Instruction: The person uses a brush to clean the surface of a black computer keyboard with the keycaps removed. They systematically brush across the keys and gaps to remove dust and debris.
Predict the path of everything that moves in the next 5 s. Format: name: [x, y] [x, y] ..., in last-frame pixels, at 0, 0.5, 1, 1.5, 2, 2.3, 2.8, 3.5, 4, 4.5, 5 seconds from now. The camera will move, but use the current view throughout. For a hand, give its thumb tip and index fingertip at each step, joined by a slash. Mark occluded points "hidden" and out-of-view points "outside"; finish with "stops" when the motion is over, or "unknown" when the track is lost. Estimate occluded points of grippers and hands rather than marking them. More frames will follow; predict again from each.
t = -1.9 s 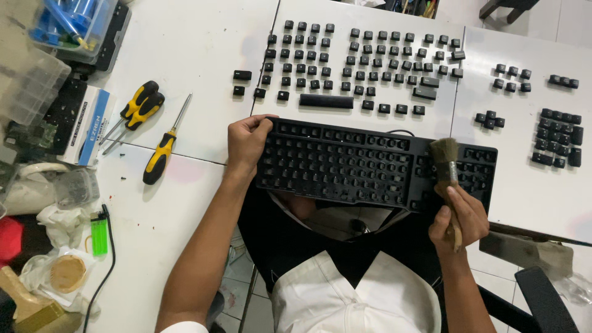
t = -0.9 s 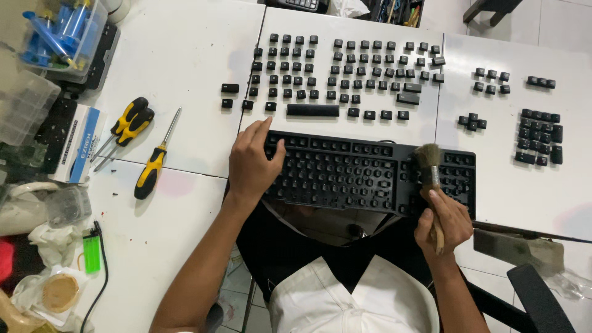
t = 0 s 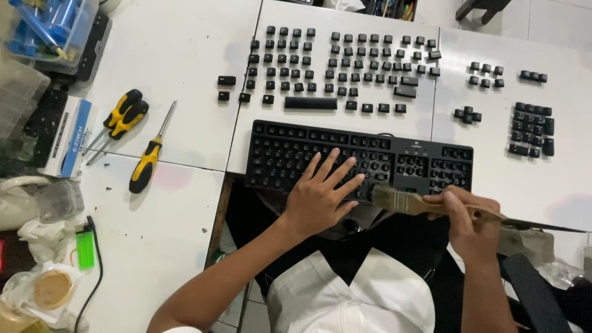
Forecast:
wooden-handled paintbrush: [426, 205] [432, 154] [467, 160] [491, 158] [503, 153] [519, 160] [517, 167] [535, 183] [533, 187] [517, 187] [518, 188]
left hand: [356, 202]/[363, 177] [359, 200]/[364, 175] [382, 209]/[371, 178] [406, 209]/[406, 168] [401, 209]/[403, 170] [404, 213]/[406, 172] [411, 214]/[404, 171] [406, 212]/[404, 171] stops
right hand: [447, 195]/[431, 196] [443, 139]/[428, 148] [483, 147]/[470, 157] [505, 143]/[498, 162] [510, 136]/[506, 158] [513, 148]/[511, 161] [515, 157]/[513, 169] [524, 174]/[526, 181] [532, 179]/[529, 187] [515, 182]/[513, 190] [514, 183]/[514, 193]

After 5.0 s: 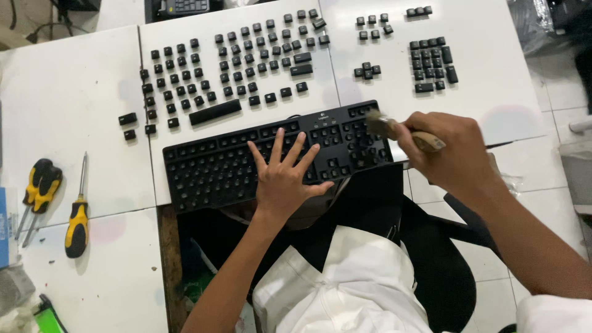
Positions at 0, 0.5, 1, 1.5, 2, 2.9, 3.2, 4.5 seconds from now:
wooden-handled paintbrush: [402, 132] [363, 149] [345, 125] [340, 154] [357, 176] [360, 185] [347, 154] [320, 130]
left hand: [332, 184]/[318, 148] [326, 180]/[304, 133] [326, 180]/[303, 134] [326, 181]/[303, 133] [323, 193]/[304, 133] [320, 188]/[305, 133] [299, 188]/[280, 137] [292, 185]/[274, 137]
right hand: [396, 129]/[403, 138] [357, 144]/[366, 160] [343, 110]/[352, 129] [336, 149]/[343, 159] [350, 174]/[365, 184] [354, 185]/[363, 191] [347, 144]/[348, 147] [317, 117]/[329, 134]

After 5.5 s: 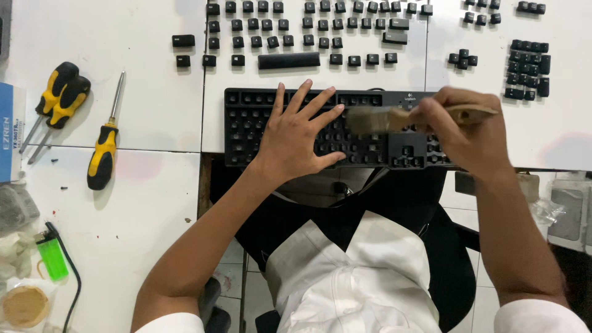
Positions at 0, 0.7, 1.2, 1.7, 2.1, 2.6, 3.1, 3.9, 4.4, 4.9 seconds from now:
wooden-handled paintbrush: [410, 117] [408, 119] [385, 143] [384, 151] [363, 130] [367, 128] [362, 137] [343, 118] [324, 127] [304, 147]
left hand: [345, 156]/[343, 107] [337, 159]/[340, 104] [319, 163]/[314, 102] [319, 162]/[314, 101] [319, 161]/[314, 102] [306, 168]/[296, 106] [295, 177]/[287, 110] [295, 179]/[286, 109] [274, 185]/[260, 104] [272, 183]/[261, 105]
right hand: [421, 105]/[417, 114] [417, 100]/[416, 119] [390, 122]/[395, 149] [386, 131]/[394, 156] [364, 115]/[369, 140] [373, 111]/[384, 137] [376, 122]/[369, 149] [354, 103]/[350, 128] [331, 117]/[336, 142] [304, 131]/[313, 160]

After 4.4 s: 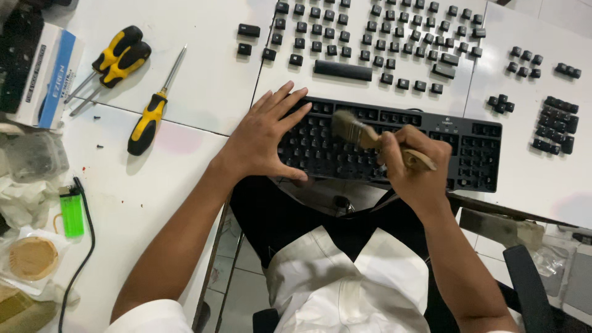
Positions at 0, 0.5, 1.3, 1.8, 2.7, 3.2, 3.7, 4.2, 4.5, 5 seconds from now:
wooden-handled paintbrush: [377, 140] [359, 155] [345, 143] [323, 141] [354, 152] [384, 171] [386, 186] [405, 197] [429, 185] [410, 206]
left hand: [309, 185]/[312, 107] [307, 183]/[312, 108] [306, 183]/[300, 95] [298, 185]/[291, 90] [297, 185]/[295, 94] [298, 180]/[293, 97] [300, 179]/[297, 99] [337, 185]/[338, 131] [335, 183]/[351, 142] [337, 184]/[350, 144]
right hand: [387, 132]/[386, 157] [364, 139]/[366, 169] [353, 129]/[364, 154] [323, 129]/[331, 153] [368, 133]/[367, 165] [397, 158]/[395, 178] [390, 175]/[398, 198] [415, 188]/[409, 203] [442, 176]/[437, 193] [420, 198]/[419, 216]

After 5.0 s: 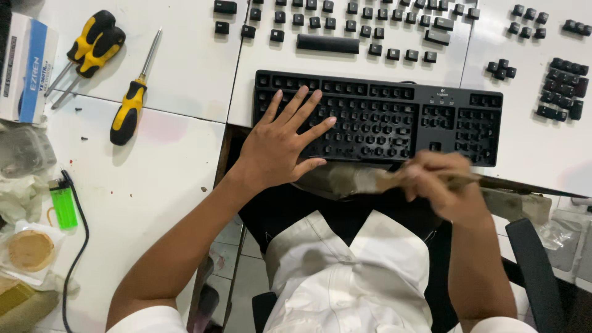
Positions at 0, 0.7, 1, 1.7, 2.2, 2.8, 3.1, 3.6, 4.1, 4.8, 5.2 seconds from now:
wooden-handled paintbrush: [398, 180] [354, 92] [309, 86] [317, 76] [407, 67] [447, 131] [446, 131] [413, 137] [385, 125] [339, 93] [296, 106]
left hand: [324, 162]/[335, 119] [323, 160]/[334, 128] [323, 161]/[333, 129] [323, 162]/[335, 127] [325, 161]/[337, 127] [327, 160]/[337, 127] [327, 160]/[337, 126] [325, 160]/[333, 129] [324, 155]/[324, 117] [288, 148]/[274, 79] [290, 145]/[252, 59]
right hand: [407, 172]/[407, 191] [358, 90]/[361, 91] [312, 87]/[310, 78] [312, 78]/[316, 74] [409, 42]/[415, 64] [445, 111]/[453, 140] [450, 100]/[442, 115] [408, 104]/[416, 147] [396, 101]/[400, 138] [362, 72]/[342, 99] [295, 89]/[303, 112]

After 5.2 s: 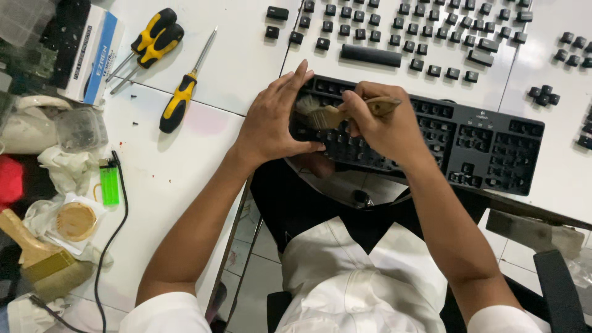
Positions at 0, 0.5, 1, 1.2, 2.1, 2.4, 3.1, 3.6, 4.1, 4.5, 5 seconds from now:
wooden-handled paintbrush: [342, 112] [356, 99] [353, 71] [353, 95] [414, 150] [415, 152] [441, 143] [442, 143] [440, 145] [442, 141] [438, 167]
left hand: [327, 149]/[304, 64] [325, 147]/[303, 62] [325, 150]/[296, 64] [323, 149]/[297, 65] [346, 170]/[360, 132] [346, 164]/[356, 131] [349, 162]/[355, 129] [347, 163]/[352, 134] [347, 163]/[352, 135] [347, 163]/[354, 134] [352, 164]/[353, 134]
right hand: [344, 96]/[347, 119] [361, 71]/[363, 106] [361, 47]/[355, 82] [363, 71]/[358, 105] [439, 143]/[425, 152] [436, 147]/[424, 152] [484, 145]/[457, 147] [482, 148]/[458, 149] [477, 147]/[457, 150] [476, 143]/[454, 146] [467, 149]/[448, 160]

